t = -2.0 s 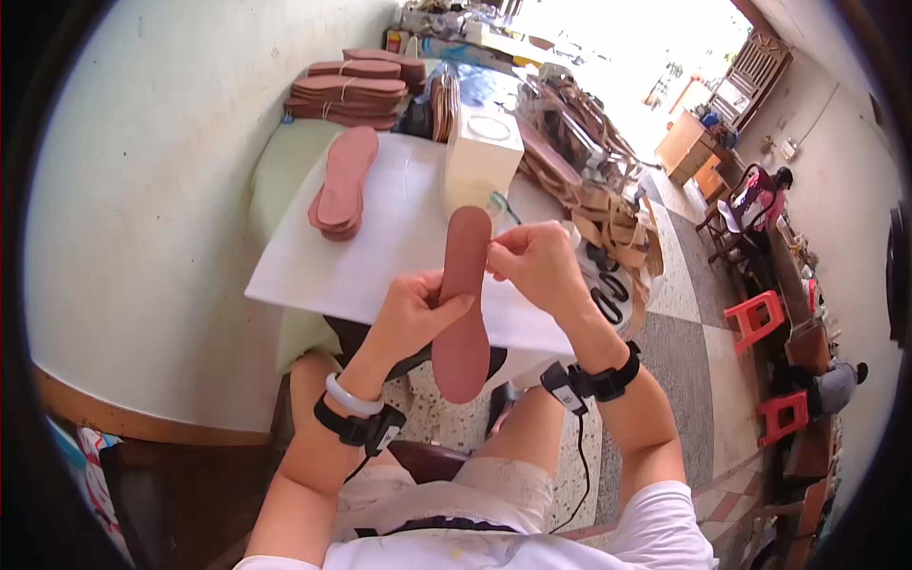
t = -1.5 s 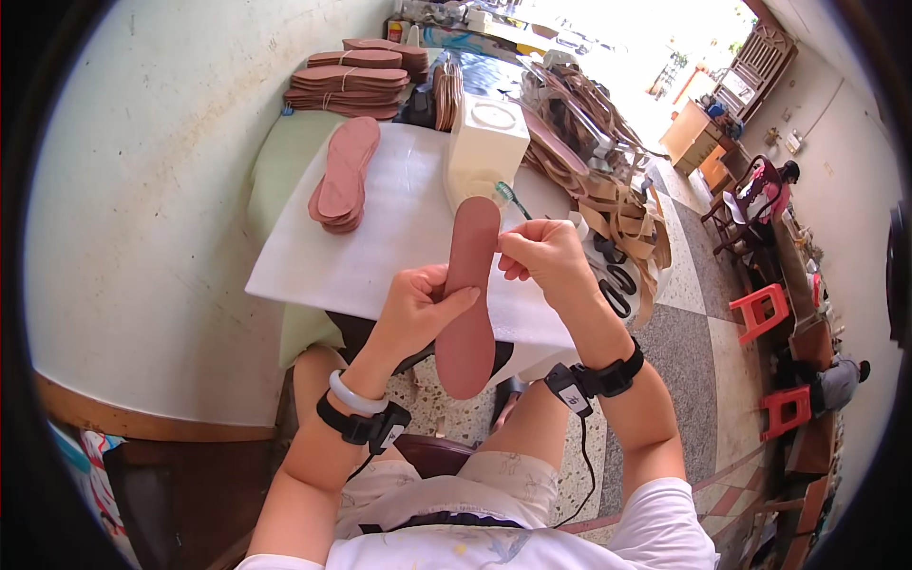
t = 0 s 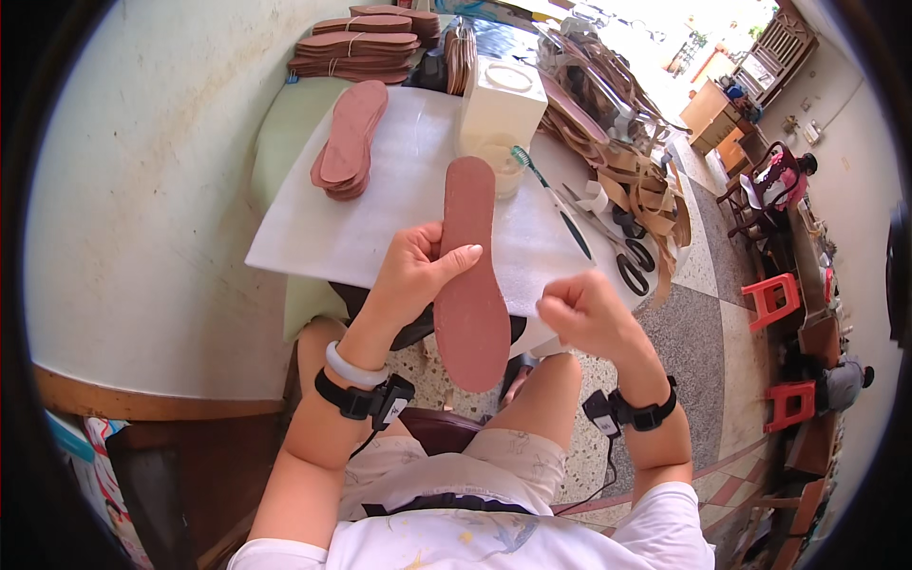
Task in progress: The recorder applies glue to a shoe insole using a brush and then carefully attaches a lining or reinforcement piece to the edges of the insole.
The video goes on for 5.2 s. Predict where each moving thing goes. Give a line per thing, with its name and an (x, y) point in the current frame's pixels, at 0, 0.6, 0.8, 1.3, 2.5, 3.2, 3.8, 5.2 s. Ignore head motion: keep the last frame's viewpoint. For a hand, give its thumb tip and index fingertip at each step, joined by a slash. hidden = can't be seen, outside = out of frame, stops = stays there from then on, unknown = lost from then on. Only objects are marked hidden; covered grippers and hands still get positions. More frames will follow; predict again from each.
reddish-brown shoe insole: (467, 274) (474, 267) (459, 254) (389, 304) (468, 255) (465, 262) (465, 266) (456, 271)
teal toothbrush: (554, 202) (554, 202) (554, 202) (554, 202) (560, 182) (551, 166) (555, 190) (550, 357)
left hand: (477, 250)/(480, 245) (478, 244)/(484, 236) (443, 228)/(457, 225) (326, 242)/(408, 285) (468, 212)/(466, 208) (458, 219)/(463, 216) stops
right hand: (541, 310)/(549, 318) (518, 280)/(515, 288) (530, 292)/(527, 306) (447, 353)/(444, 355) (576, 210)/(574, 190) (567, 182)/(563, 175) (580, 216)/(576, 195) (580, 365)/(571, 345)

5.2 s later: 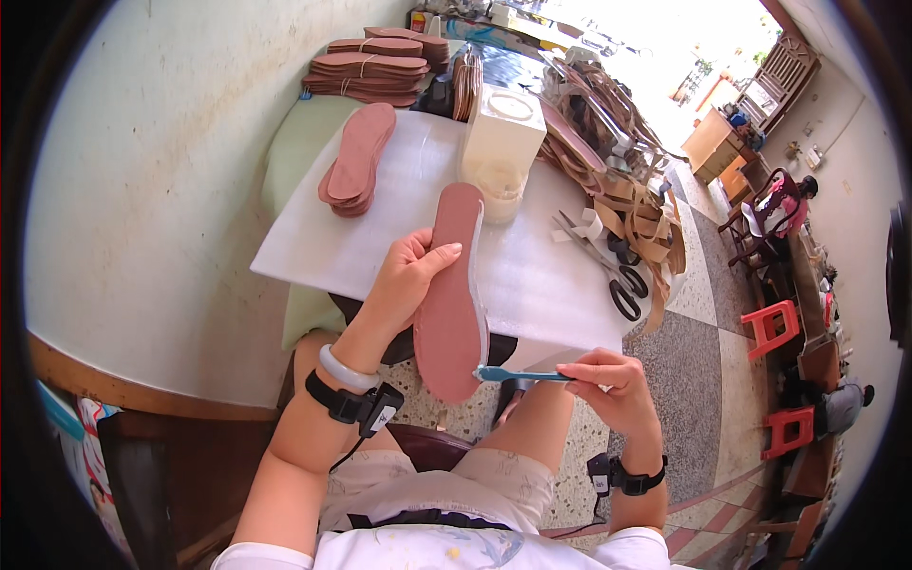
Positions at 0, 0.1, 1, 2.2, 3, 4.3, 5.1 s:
reddish-brown shoe insole: (452, 291) (452, 290) (446, 290) (462, 270) (517, 371) (433, 346) (446, 375)
teal toothbrush: (539, 376) (533, 388) (546, 365) (666, 395) (640, 307) (525, 382) (553, 311)
left hand: (456, 245)/(463, 244) (458, 245)/(465, 245) (451, 241)/(458, 240) (440, 255)/(428, 232) (523, 386)/(526, 362) (434, 318)/(437, 311) (454, 350)/(460, 341)
right hand: (569, 386)/(561, 366) (561, 398)/(552, 379) (565, 379)/(562, 357) (563, 387)/(581, 361) (549, 354)/(549, 345) (545, 385)/(539, 366) (572, 321)/(570, 300)

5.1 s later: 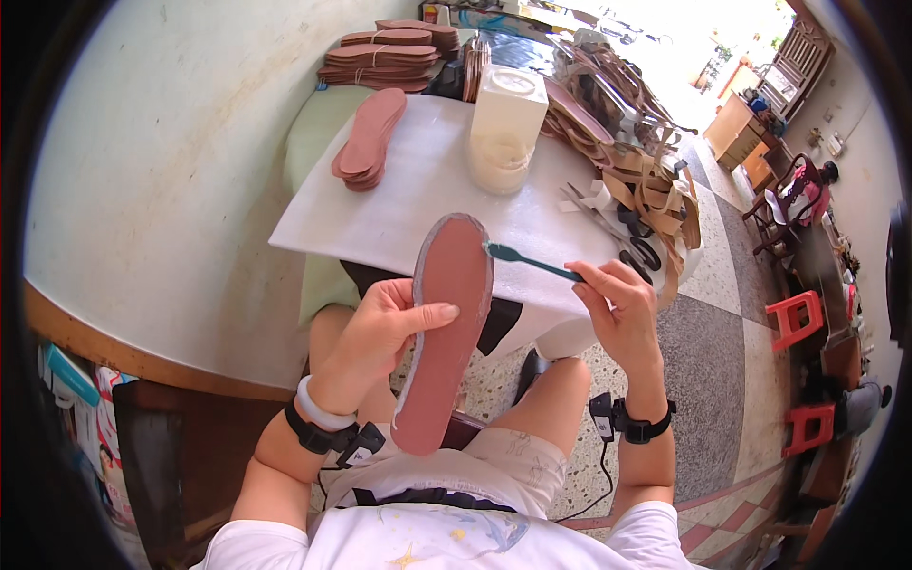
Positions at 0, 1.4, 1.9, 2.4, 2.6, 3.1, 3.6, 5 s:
reddish-brown shoe insole: (446, 335) (438, 300) (432, 274) (421, 271) (417, 276) (425, 276) (426, 271) (411, 290)
teal toothbrush: (549, 266) (533, 288) (524, 293) (510, 284) (497, 290) (485, 325) (507, 380) (553, 166)
left hand: (453, 309)/(462, 302) (437, 275)/(438, 272) (420, 243)/(421, 238) (419, 269)/(431, 264) (412, 269)/(419, 264) (428, 273)/(427, 282) (424, 261)/(418, 269) (406, 290)/(407, 285)
right hand: (578, 287)/(575, 266) (566, 309)/(562, 288) (498, 350)/(500, 321) (474, 347)/(470, 328) (490, 340)/(490, 313) (522, 335)/(516, 313) (545, 383)/(537, 366) (573, 178)/(584, 177)

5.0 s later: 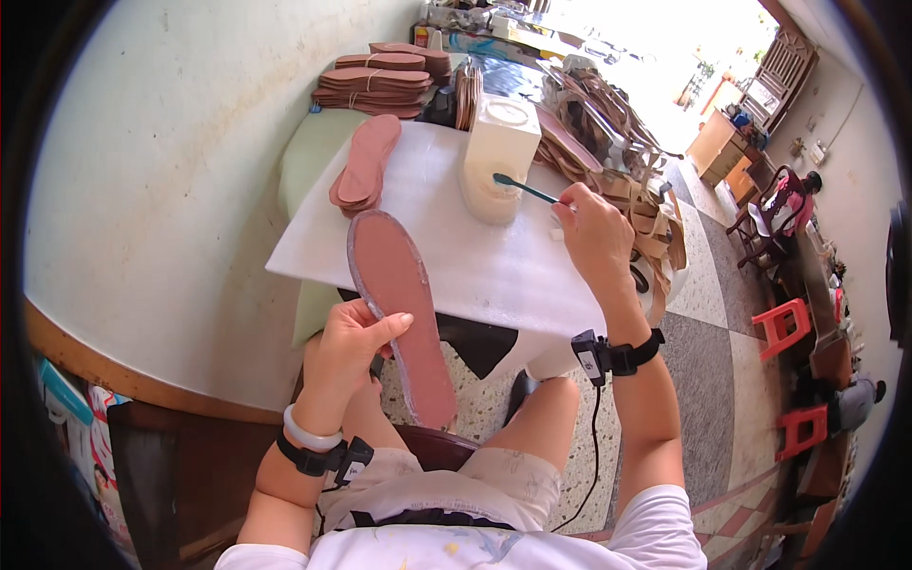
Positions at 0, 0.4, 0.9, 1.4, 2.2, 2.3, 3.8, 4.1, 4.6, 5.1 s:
reddish-brown shoe insole: (408, 319) (395, 309) (393, 287) (403, 293) (403, 302) (402, 300) (400, 296) (406, 296) (421, 316) (436, 342)
teal toothbrush: (542, 195) (536, 194) (553, 202) (527, 286) (505, 328) (506, 332) (504, 389) (549, 359) (518, 359) (542, 309)
left hand: (403, 319)/(403, 314) (391, 305)/(391, 303) (388, 276)/(389, 276) (399, 284)/(398, 282) (398, 289)/(399, 290) (397, 288)/(398, 288) (393, 281)/(396, 280) (401, 289)/(407, 287) (422, 325)/(427, 313) (438, 354)/(447, 339)
right hand: (561, 207)/(572, 205) (551, 203)/(563, 201) (574, 213)/(584, 212) (557, 299)/(561, 291) (537, 336)/(540, 324) (538, 341)/(541, 329) (540, 395)/(546, 382) (573, 371)/(579, 362) (549, 366)/(554, 358) (566, 323)/(571, 313)

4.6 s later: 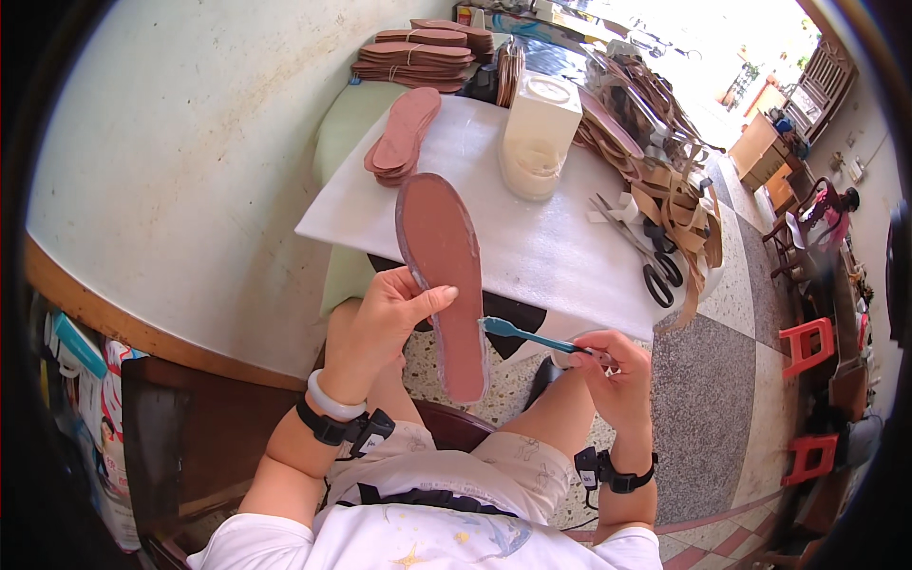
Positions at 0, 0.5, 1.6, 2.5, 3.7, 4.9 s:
reddish-brown shoe insole: (450, 286) (463, 314) (474, 366) (394, 275) (408, 282) (403, 267)
teal toothbrush: (546, 341) (574, 292) (560, 243) (621, 252) (534, 332) (501, 363)
left hand: (451, 296)/(457, 285) (464, 327)/(474, 313) (453, 367)/(487, 377) (414, 287)/(417, 275) (429, 308)/(431, 299) (436, 295)/(438, 284)
right hand: (576, 352)/(582, 344) (598, 308)/(604, 299) (522, 305)/(511, 234) (601, 285)/(597, 260) (566, 341)/(556, 316) (538, 372)/(527, 349)

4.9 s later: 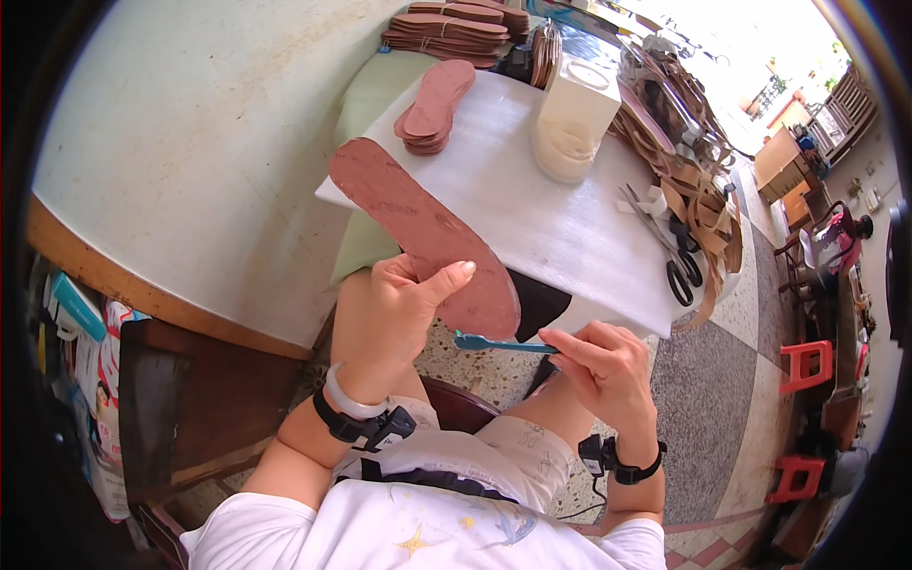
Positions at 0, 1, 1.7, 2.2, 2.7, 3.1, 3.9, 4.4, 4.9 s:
reddish-brown shoe insole: (430, 238) (460, 269) (494, 315) (459, 282) (440, 256) (429, 251) (446, 253) (448, 257) (437, 249)
teal toothbrush: (522, 346) (564, 310) (579, 246) (576, 330) (619, 155) (613, 160) (581, 213) (559, 202) (532, 288)
left hand: (463, 270)/(466, 259) (483, 318)/(490, 298) (494, 375)/(508, 354) (472, 332)/(483, 315) (435, 304)/(433, 286) (421, 292)/(426, 279) (434, 293)/(439, 282) (432, 300)/(439, 285) (426, 289)/(434, 277)
right hand: (558, 359)/(550, 334) (592, 327)/(588, 308) (605, 270)/(605, 249) (613, 324)/(609, 301) (637, 173)/(646, 168) (628, 172)/(638, 168) (607, 235)/(613, 223) (584, 225)/(590, 215) (562, 303)/(567, 286)

